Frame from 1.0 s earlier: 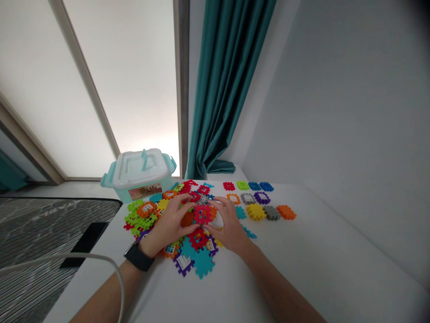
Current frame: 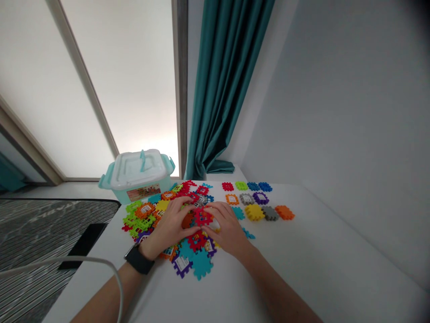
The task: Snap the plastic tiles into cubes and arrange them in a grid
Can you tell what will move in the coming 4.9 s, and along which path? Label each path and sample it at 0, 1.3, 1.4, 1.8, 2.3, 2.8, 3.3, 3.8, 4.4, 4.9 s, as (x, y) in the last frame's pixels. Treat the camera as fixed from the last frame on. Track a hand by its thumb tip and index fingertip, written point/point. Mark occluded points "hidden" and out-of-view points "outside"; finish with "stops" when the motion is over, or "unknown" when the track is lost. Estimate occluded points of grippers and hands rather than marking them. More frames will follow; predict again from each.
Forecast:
red square tile: (202, 216) (234, 186) (233, 184) (230, 182) stops
left hand: (198, 227)/(198, 211) (218, 219)/(221, 210) (218, 219)/(220, 210) (218, 219)/(221, 210) (218, 219)/(221, 209) (219, 219)/(220, 211) (218, 219)/(220, 211) (196, 204)/(199, 198) (189, 203)/(193, 197) (191, 200)/(193, 195)
right hand: (203, 225)/(203, 213) (235, 196)/(233, 188) (234, 193)/(232, 185) (231, 189)/(228, 184) (231, 189)/(228, 185) (231, 190)/(229, 186) (229, 199)/(224, 195) (218, 209)/(214, 206) (203, 206)/(203, 201) (207, 198)/(206, 192)

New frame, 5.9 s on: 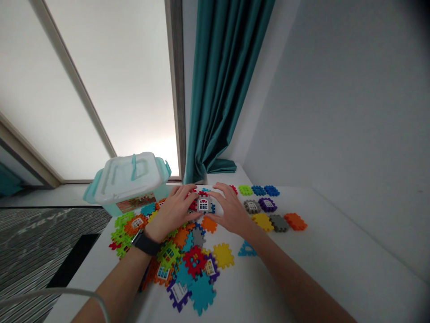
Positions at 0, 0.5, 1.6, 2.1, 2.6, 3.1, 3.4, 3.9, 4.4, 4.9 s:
left hand: (201, 213)/(199, 198) (200, 213)/(201, 195) (200, 211)/(200, 195) (200, 209)/(199, 193) (199, 203)/(200, 206) (203, 215)/(207, 195) (201, 214)/(205, 197) (196, 207)/(200, 192) (200, 205)/(202, 198) (201, 216)/(203, 198)
right hand: (206, 213)/(206, 194) (209, 212)/(208, 196) (212, 202)/(208, 191) (212, 206)/(205, 201) (214, 200)/(209, 201) (213, 199)/(208, 199) (212, 199)/(208, 197) (211, 210)/(204, 197) (212, 200)/(212, 202) (211, 202)/(210, 208)

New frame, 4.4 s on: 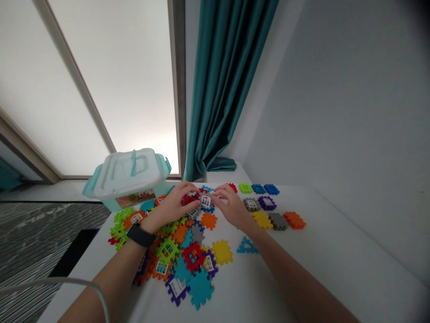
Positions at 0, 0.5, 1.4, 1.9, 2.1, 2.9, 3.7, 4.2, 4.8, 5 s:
grey tile with white window: (206, 202) (204, 204) (209, 204) (226, 215) (238, 211) (254, 200) stops
left hand: (200, 202)/(202, 194) (200, 212)/(203, 195) (205, 213)/(204, 197) (220, 225)/(218, 208) (231, 223)/(229, 205) (231, 228)/(230, 229) (230, 228)/(229, 228) (229, 227)/(229, 228) (221, 217)/(222, 217) (210, 208)/(212, 207)
right hand: (211, 197)/(212, 199) (210, 199)/(210, 205) (210, 211)/(209, 201) (229, 224)/(224, 212) (242, 220)/(236, 209) (257, 206)/(255, 202) (256, 210)/(254, 205) (256, 209)/(254, 205) (248, 209)/(244, 208) (242, 216)/(237, 213)

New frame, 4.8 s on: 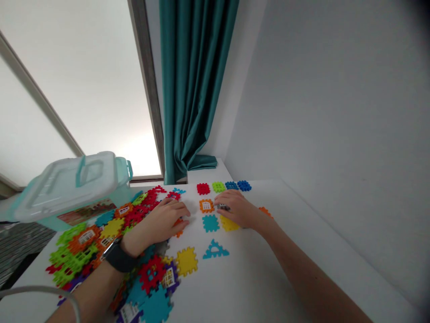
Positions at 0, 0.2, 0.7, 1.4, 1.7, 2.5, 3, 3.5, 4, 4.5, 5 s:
grey tile with white window: (156, 219) (156, 219) (156, 219) (157, 218) (158, 218) (167, 211) (174, 211) (177, 207) stops
left hand: (187, 222)/(189, 221) (175, 214)/(179, 212) (158, 214)/(164, 210) (152, 229)/(167, 217) (154, 229)/(166, 216) (166, 219)/(173, 205) (172, 223)/(177, 201) (169, 216)/(176, 198) (166, 208)/(175, 196) (165, 199)/(167, 200) (166, 200)/(169, 201)
right hand: (216, 210)/(213, 209) (210, 218)/(205, 215) (181, 223)/(179, 223) (179, 222)/(176, 221) (179, 222)/(176, 221) (176, 208)/(176, 212) (181, 205)/(181, 210) (183, 201)/(186, 208) (185, 203)/(187, 208) (181, 207)/(182, 192) (181, 214)/(176, 201)

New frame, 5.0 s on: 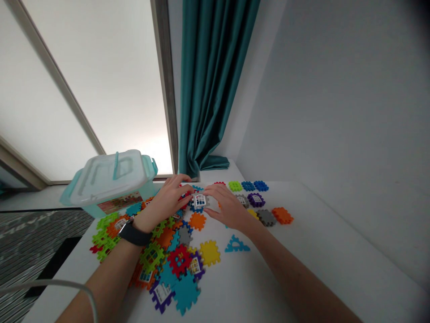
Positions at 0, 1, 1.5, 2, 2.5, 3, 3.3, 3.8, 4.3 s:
grey tile with white window: (200, 200) (203, 196) (203, 199) (202, 198) (202, 201) (207, 200) (211, 202) (218, 212) (217, 215)
left hand: (191, 195)/(193, 196) (197, 204)/(198, 192) (197, 207)/(199, 195) (197, 208)/(197, 195) (196, 210)/(197, 196) (201, 210)/(201, 196) (207, 211)/(206, 203) (210, 208)/(209, 211) (214, 213)/(210, 218)
right hand: (204, 209)/(200, 197) (211, 205)/(205, 188) (210, 207)/(205, 191) (209, 207)/(203, 191) (206, 209)/(202, 198) (212, 208)/(207, 199) (220, 208)/(215, 206) (222, 207)/(223, 213) (226, 210)/(225, 213)

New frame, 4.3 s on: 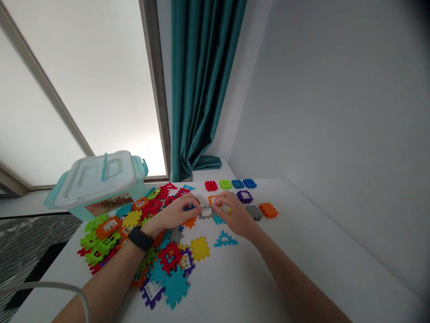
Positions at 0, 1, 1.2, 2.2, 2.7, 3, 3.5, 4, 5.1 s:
grey tile with white window: (206, 212) (208, 208) (209, 209) (231, 195) stops
left hand: (203, 209)/(199, 215) (204, 217)/(202, 204) (205, 219)/(204, 206) (202, 222)/(203, 224) stops
right hand: (215, 207)/(214, 209) (212, 216)/(209, 206) (214, 217)/(209, 208) (238, 201)/(236, 196) (235, 202)/(235, 199) (236, 202)/(235, 199) (235, 204)/(233, 199) (236, 204)/(233, 200) (239, 202)/(234, 200)

